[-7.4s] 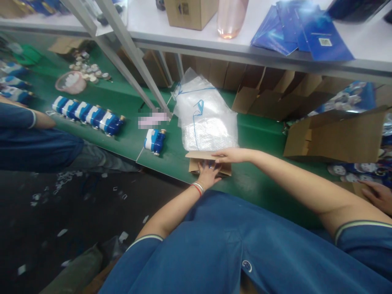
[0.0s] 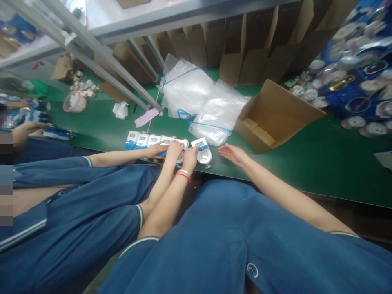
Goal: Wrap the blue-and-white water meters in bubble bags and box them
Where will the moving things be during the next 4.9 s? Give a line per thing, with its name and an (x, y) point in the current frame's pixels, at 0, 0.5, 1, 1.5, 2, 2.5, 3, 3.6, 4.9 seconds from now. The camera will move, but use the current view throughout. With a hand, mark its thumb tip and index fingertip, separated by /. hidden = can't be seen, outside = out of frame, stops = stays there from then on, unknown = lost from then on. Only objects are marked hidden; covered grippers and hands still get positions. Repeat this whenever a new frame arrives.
blue-and-white water meter: (202, 152) (208, 149) (225, 157) (229, 155) (230, 155) (229, 156) (229, 155) (224, 160) (246, 157)
left hand: (198, 151)/(199, 149) (186, 152)/(191, 152) (203, 157)/(205, 152) (227, 153)/(226, 148) (230, 156)/(227, 147) (225, 158)/(227, 146) (225, 157)/(227, 145) (213, 168)/(220, 157) (234, 148)/(238, 149)
right hand: (227, 144)/(223, 148) (212, 149)/(210, 151) (230, 149)/(228, 151) (236, 158)/(234, 148) (234, 159)/(233, 148) (235, 158)/(233, 148) (234, 158)/(233, 147) (221, 156)/(219, 158) (259, 151)/(248, 151)

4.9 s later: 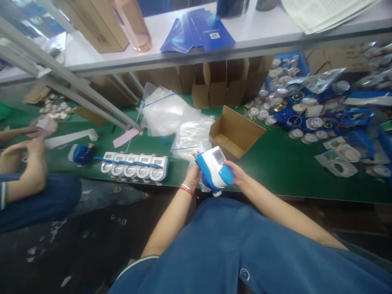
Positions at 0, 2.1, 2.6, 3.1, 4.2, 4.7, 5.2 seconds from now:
blue-and-white water meter: (214, 169) hidden (228, 133) (231, 137) (239, 138) hidden hidden
clear bubble bag: hidden hidden (242, 137) (232, 137) (239, 138) hidden hidden
left hand: (205, 161)/(209, 162) (218, 119)/(220, 122) (238, 144)/(243, 136) (253, 144)/(252, 143) (250, 152)/(244, 138) (249, 152)/(243, 140) (236, 156)/(239, 150)

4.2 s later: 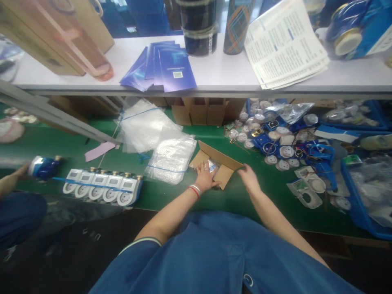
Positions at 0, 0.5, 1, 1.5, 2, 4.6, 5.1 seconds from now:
small cardboard box: (214, 165) (207, 168) (210, 170) (210, 168) (212, 169) hidden hidden
left hand: (221, 183)/(217, 167) (220, 183)/(216, 168) (206, 187)/(210, 180) (190, 178)/(195, 170) (195, 170)/(203, 165) unknown
right hand: (238, 166)/(240, 161) (212, 172)/(206, 160) (209, 178)/(202, 169) stops

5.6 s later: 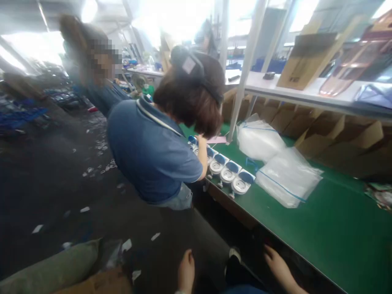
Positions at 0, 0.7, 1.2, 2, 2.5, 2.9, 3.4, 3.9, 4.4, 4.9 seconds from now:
blue-and-white water meter: (242, 184) (246, 179) (244, 186) (317, 222) (317, 222) (317, 223) (318, 224) (320, 215) (313, 215) (313, 215)
blue-and-white water meter: (228, 173) (228, 173) (234, 170) (291, 193) (283, 193) (291, 190) (284, 191) stops
blue-and-white water meter: (217, 165) (220, 164) (217, 168) (256, 182) (256, 183) (256, 183) (256, 184) (253, 183) stops
blue-and-white water meter: (207, 156) (207, 156) (207, 156) (207, 156) (207, 156) (207, 156) (207, 156) (207, 156) (210, 158) (234, 166)
blue-and-white water meter: (203, 149) (203, 149) (203, 149) (203, 149) (203, 149) (203, 149) (203, 149) (203, 149) (202, 149) (222, 153)
blue-and-white water meter: (194, 143) (194, 143) (194, 143) (194, 143) (194, 143) (194, 143) (194, 143) (194, 143) (194, 144) (213, 149)
left hand: (193, 250)/(194, 244) (227, 158)/(221, 159) (204, 139)/(207, 140) (284, 191)/(274, 179) (292, 201)/(282, 184) (297, 195)/(290, 183) (256, 190)/(258, 182) (211, 162)/(207, 154) (194, 139)/(191, 140) (207, 142)/(208, 144)
right hand: (263, 251)/(260, 247) (250, 172)/(246, 174) (250, 177)/(251, 179) (314, 215)/(340, 224) (317, 219)/(344, 226) unknown

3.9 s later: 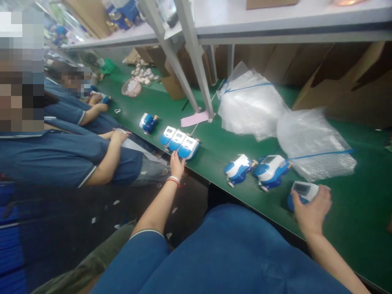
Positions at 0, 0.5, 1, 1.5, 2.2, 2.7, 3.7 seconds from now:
blue-and-white water meter: (189, 148) (189, 150) (215, 154) (237, 137) (241, 135) stops
blue-and-white water meter: (178, 142) (176, 142) (198, 143) (203, 142) (213, 152) stops
blue-and-white water meter: (168, 136) (168, 137) (188, 140) (193, 139) (190, 138) (193, 141) (208, 134)
left hand: (185, 160)/(178, 152) (164, 133)/(162, 133) (178, 133)/(180, 134) (189, 135)/(192, 135) (187, 136)/(184, 133) (190, 141)/(189, 136) (198, 137)/(196, 130)
right hand: (292, 193)/(322, 186) (191, 151)/(200, 150) (211, 148)/(214, 149) (229, 130)/(239, 133) (209, 150)/(219, 154) (210, 156)/(217, 152) (246, 145)/(243, 143)

